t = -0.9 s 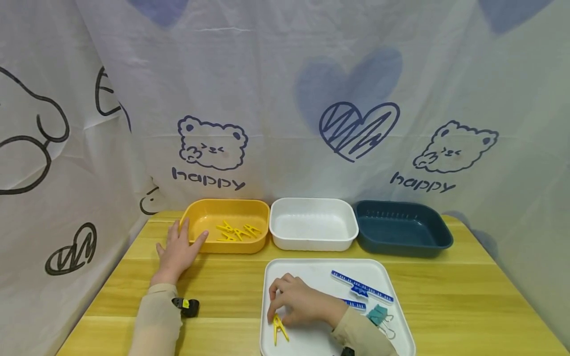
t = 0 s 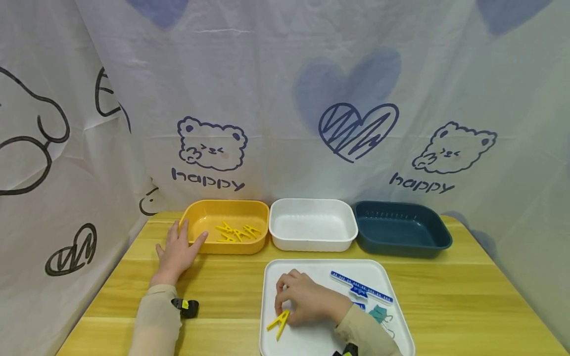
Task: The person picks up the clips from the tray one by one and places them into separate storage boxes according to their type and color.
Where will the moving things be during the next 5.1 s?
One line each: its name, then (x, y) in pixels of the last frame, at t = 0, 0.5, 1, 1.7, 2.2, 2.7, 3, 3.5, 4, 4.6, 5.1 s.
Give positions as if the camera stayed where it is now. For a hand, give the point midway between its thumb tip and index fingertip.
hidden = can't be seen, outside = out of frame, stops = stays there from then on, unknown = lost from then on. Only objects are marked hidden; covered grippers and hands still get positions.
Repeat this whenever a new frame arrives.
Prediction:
yellow clothespin: (281, 320) (285, 311) (282, 300) (272, 282) (261, 266) (251, 252) (248, 244) (245, 234) (242, 226) (240, 221) (239, 219)
right hand: (283, 311) (286, 302) (283, 294) (274, 277) (264, 264) (256, 251) (252, 244) (246, 234) (245, 227) (243, 223) (242, 220)

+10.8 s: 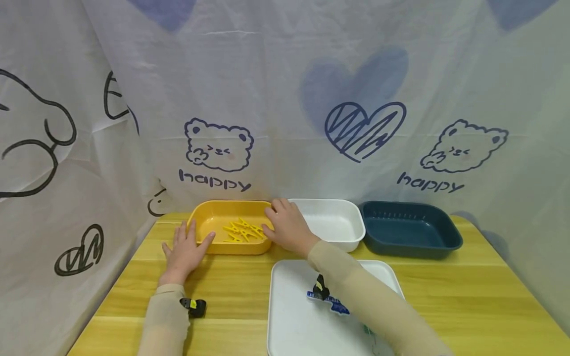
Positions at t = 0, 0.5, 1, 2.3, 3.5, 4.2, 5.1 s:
right hand: (263, 219) (278, 220) (299, 229) (343, 264) (378, 282) (384, 294) (387, 294)

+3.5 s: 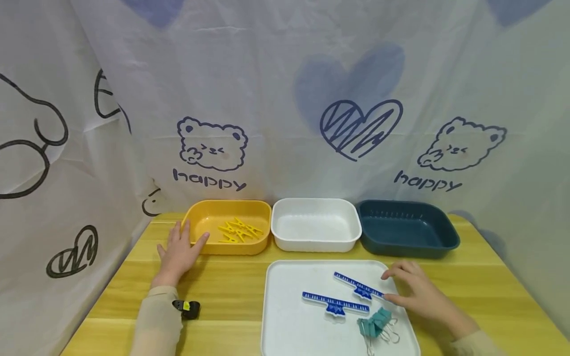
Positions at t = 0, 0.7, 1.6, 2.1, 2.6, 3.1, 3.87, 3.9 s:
long blue clip: (364, 288) (364, 288) (365, 289) (370, 283) (374, 277) (374, 268) (363, 255) (362, 254)
right hand: (375, 283) (381, 295) (383, 295) (387, 287) (391, 281) (394, 273) (383, 260) (382, 260)

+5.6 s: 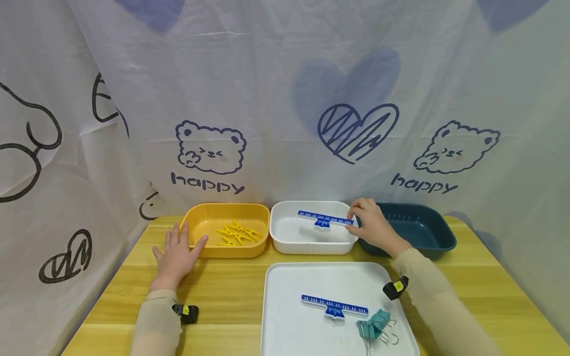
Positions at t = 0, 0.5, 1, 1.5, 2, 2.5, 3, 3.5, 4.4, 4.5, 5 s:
long blue clip: (324, 219) (317, 219) (311, 222) stops
right hand: (342, 223) (333, 222) (326, 223) (322, 222) (323, 221) (325, 222) (324, 222) (323, 223) (327, 223) (328, 224) (335, 227)

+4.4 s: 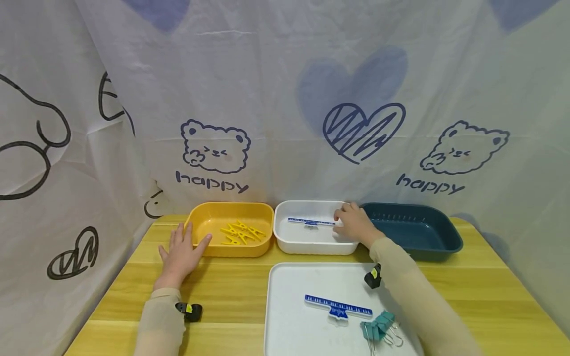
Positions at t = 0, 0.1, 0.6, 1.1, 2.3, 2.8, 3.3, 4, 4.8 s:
right hand: (331, 223) (332, 224) (339, 228) (345, 233) (350, 275) (353, 292) (352, 303) (355, 307) (357, 302)

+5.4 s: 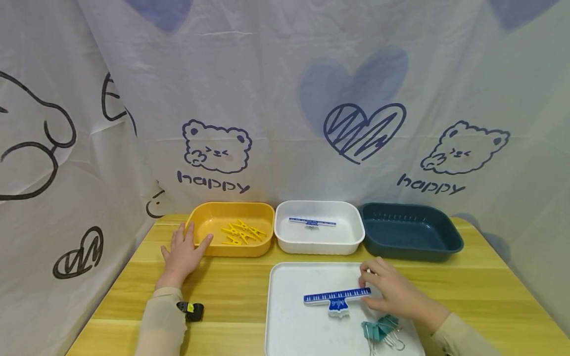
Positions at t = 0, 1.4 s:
long blue clip: (338, 298) (324, 269)
right hand: (354, 288) (342, 261)

